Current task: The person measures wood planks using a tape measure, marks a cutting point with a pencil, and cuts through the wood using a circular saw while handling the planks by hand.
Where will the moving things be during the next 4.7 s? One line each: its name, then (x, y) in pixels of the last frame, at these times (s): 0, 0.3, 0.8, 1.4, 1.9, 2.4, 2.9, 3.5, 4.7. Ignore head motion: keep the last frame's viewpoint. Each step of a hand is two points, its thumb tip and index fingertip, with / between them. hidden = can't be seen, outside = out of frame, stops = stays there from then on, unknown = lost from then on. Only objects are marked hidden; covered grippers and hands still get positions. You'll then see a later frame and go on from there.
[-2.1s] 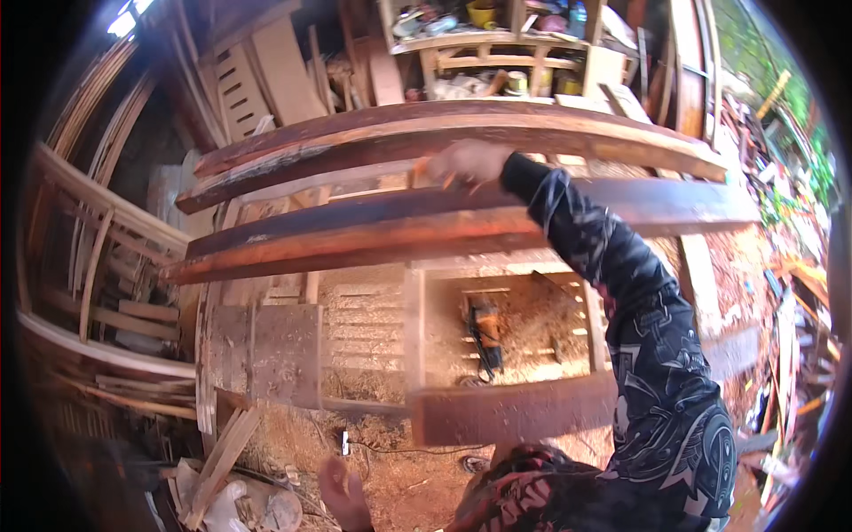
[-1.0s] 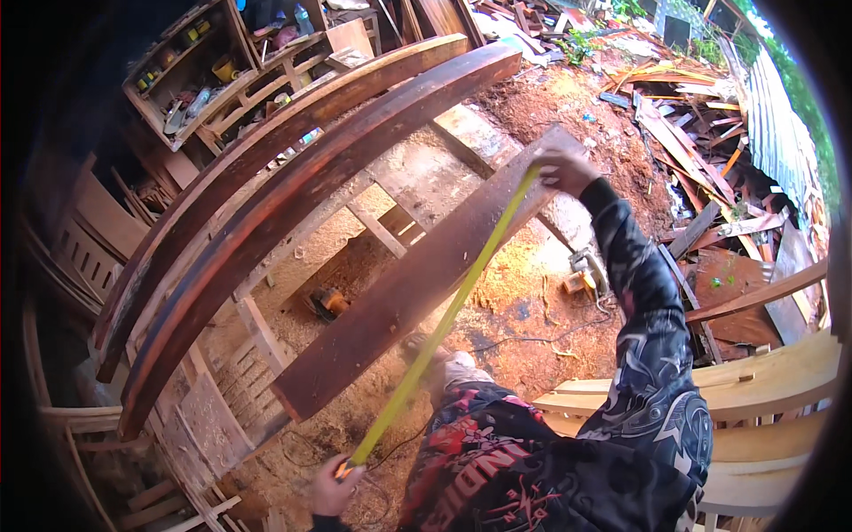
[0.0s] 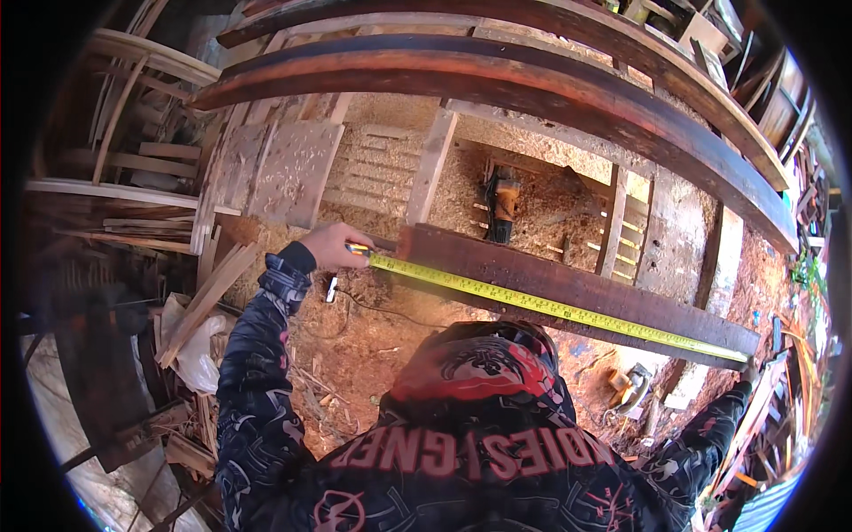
orange tape measure with yellow blade: (359, 250) (347, 247) (356, 250) (351, 258) (476, 215) (637, 226) (692, 245) (702, 245) (702, 245)
short reddish-brown plank: (572, 295) (572, 295) (572, 295) (572, 295) (572, 295) (572, 295) (572, 295) (582, 287) (329, 382)
left hand: (364, 265)/(368, 248) (350, 260)/(357, 245) (366, 261)/(355, 250) (361, 261)/(357, 255) (436, 201)/(426, 196) (640, 161)/(650, 203) (458, 309)/(466, 329) (523, 308)/(521, 289) (296, 447)/(307, 433)
right hand: (752, 360)/(754, 351) (751, 359)/(752, 351) (750, 359)/(752, 350) (762, 343)/(771, 334) (785, 297)/(785, 287) (622, 243)/(640, 203) (678, 250)/(698, 230) (674, 261)/(677, 252) (337, 300)/(360, 282)

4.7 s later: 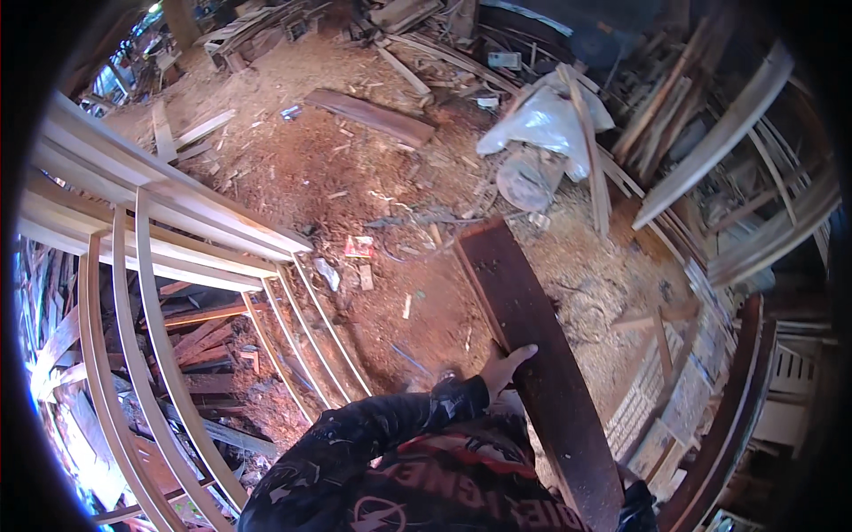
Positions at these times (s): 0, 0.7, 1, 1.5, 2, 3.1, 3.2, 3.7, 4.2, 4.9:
short reddish-brown plank: (546, 372) (452, 189) (416, 160) (369, 133) (374, 121) hidden hidden hidden hidden hidden
long dark plank with orange-red edge: (736, 419) (736, 419) (736, 419) (736, 419) (736, 419) (736, 419) (736, 419) (736, 419) outside outside
left hand: (534, 347)/(519, 336) (408, 120)/(404, 133) (379, 108)/(375, 117) (341, 97)/(343, 102) (332, 137)/(332, 140) (444, 178)/(449, 181) (482, 206)/(487, 209) (680, 430)/(681, 428) (697, 473)/(709, 485) (700, 463)/(704, 471)
right hand: (625, 447)/(614, 449) (513, 185)/(509, 203) (460, 145)/(457, 155) (404, 116)/(405, 124) (415, 139)/(423, 148) (417, 365)/(413, 365) (429, 380)/(429, 385) outside/(518, 531) outside outside

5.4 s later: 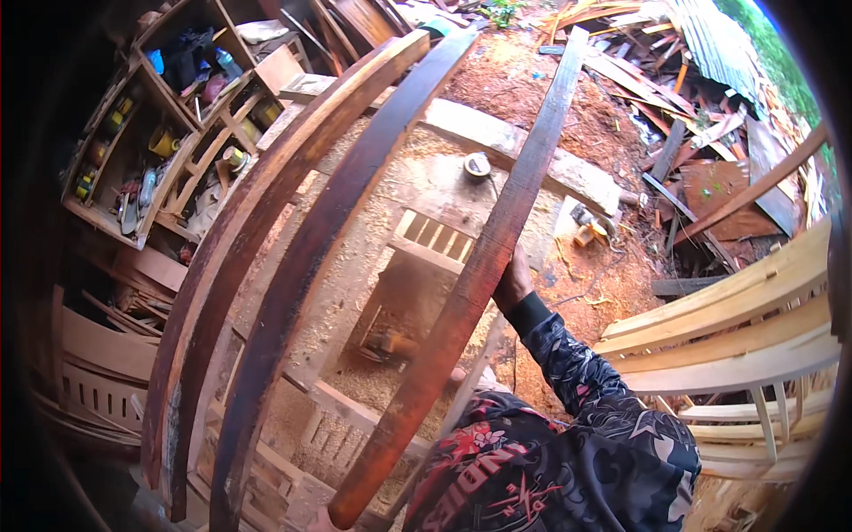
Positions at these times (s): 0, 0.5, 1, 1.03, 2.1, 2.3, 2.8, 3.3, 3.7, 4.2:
long dark plank with orange-red edge: (473, 290) (472, 305) (476, 315) (477, 316) (519, 269) (519, 269) (519, 269) (519, 269) (448, 387) (438, 386)
left hand: (355, 526)/(330, 506) (369, 515)/(346, 503) (383, 515)/(341, 487) (388, 512)/(349, 488) (459, 445)/(459, 451) (470, 453)/(471, 458) (495, 460)/(495, 463) (450, 497)/(447, 498) (379, 520)/(352, 514) (357, 526)/(329, 509)
right hand: (506, 235)/(484, 238) (530, 266)/(516, 281) (568, 385)/(566, 390) (568, 385)/(567, 389) (552, 331)/(538, 327) (593, 349)/(589, 350) (551, 264)/(544, 273) (549, 287)/(547, 291) (535, 287)/(523, 292) (509, 301)/(501, 304)

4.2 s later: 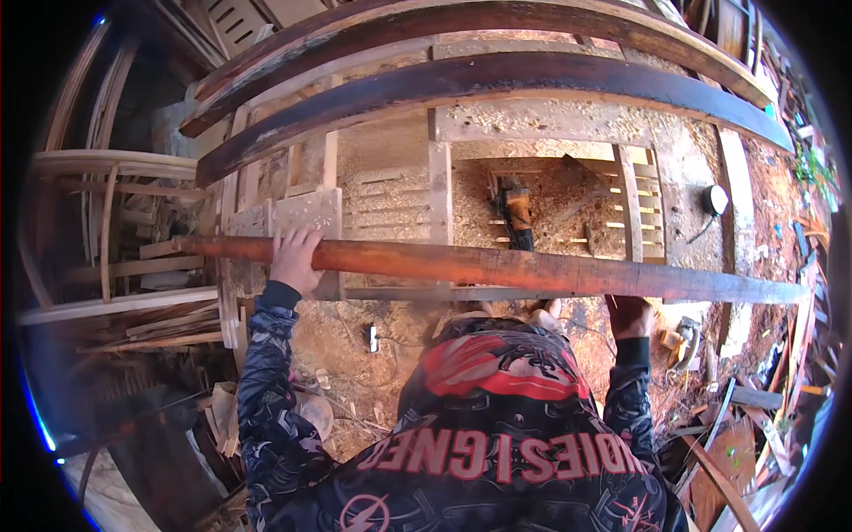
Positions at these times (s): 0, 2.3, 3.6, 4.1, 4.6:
long dark plank with orange-red edge: (493, 267) (611, 282) (654, 293) stops
left hand: (319, 269)/(321, 231) (418, 307)/(396, 264) (361, 212)/(349, 196) (432, 345)/(437, 352) (564, 297)/(563, 281)
right hand: (626, 290)/(617, 284) (679, 305)/(657, 278) (553, 377)/(546, 376) (607, 360)/(595, 365) (719, 225)/(726, 208)

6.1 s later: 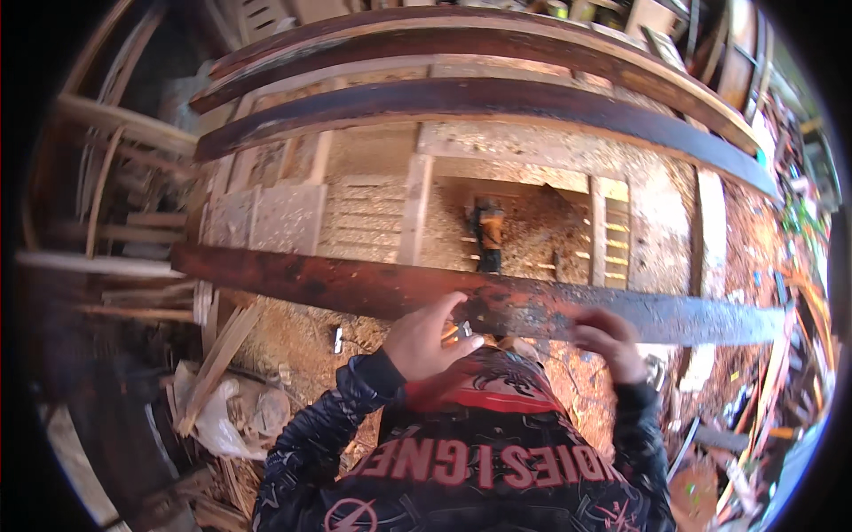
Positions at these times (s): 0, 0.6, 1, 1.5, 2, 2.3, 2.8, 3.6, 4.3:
orange tape measure with yellow blade: (455, 334) (438, 332) (343, 309) (463, 295) (445, 293) (445, 307) (384, 315) (399, 301) (530, 292)
long dark plank with orange-red edge: (493, 305) (493, 305) (493, 305) (493, 305) (493, 305) (493, 305) (493, 305) (621, 305) (673, 306)
left hand: (473, 340)/(462, 308) (487, 348)/(483, 325) (346, 313)/(343, 299) (545, 322)/(529, 314) (556, 333)/(540, 325) (540, 334)/(523, 327) (395, 318)/(377, 312) (414, 302)/(400, 293) (572, 302)/(553, 291)
right hand: (584, 330)/(578, 324) (606, 335)/(612, 319) (777, 371)/(776, 368) (747, 319)/(742, 313) (728, 320)/(725, 318) (733, 315)/(725, 316) (535, 365)/(534, 349) (534, 316)/(525, 309) (673, 318)/(672, 318)

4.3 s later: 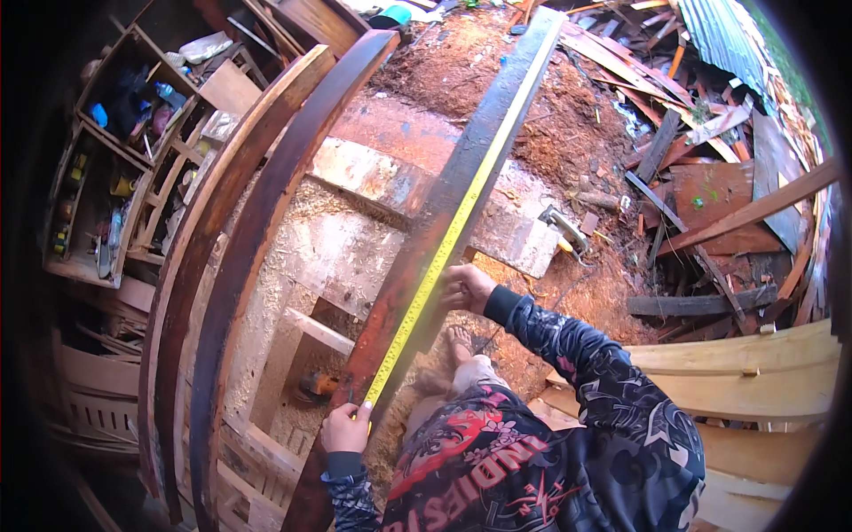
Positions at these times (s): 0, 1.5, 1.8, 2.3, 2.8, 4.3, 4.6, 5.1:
orange tape measure with yellow blade: (359, 419) hidden hidden (330, 444) (349, 428) (314, 453) hidden hidden
long dark plank with orange-red edge: (423, 279) (438, 206) (438, 206) (438, 206) (438, 206) (438, 206) (438, 206) hidden
orange and silver circular saw: (564, 233) (554, 239) (559, 248) (572, 252) (617, 217) (565, 261) (547, 260) (548, 276)
left hand: (368, 405)/(357, 410) (323, 438)/(312, 444) (310, 438)/(297, 449) (338, 431)/(326, 440) (359, 414)/(346, 428) (316, 437)/(290, 425) (315, 437)/(292, 432) (313, 415)/(288, 412)
right hand: (445, 274)/(443, 277) (563, 258)/(571, 255) (563, 262)/(567, 261) (582, 243)/(582, 247) (642, 217)/(636, 216) (567, 254)/(570, 254) (550, 263)/(550, 254) (554, 292)/(554, 283)

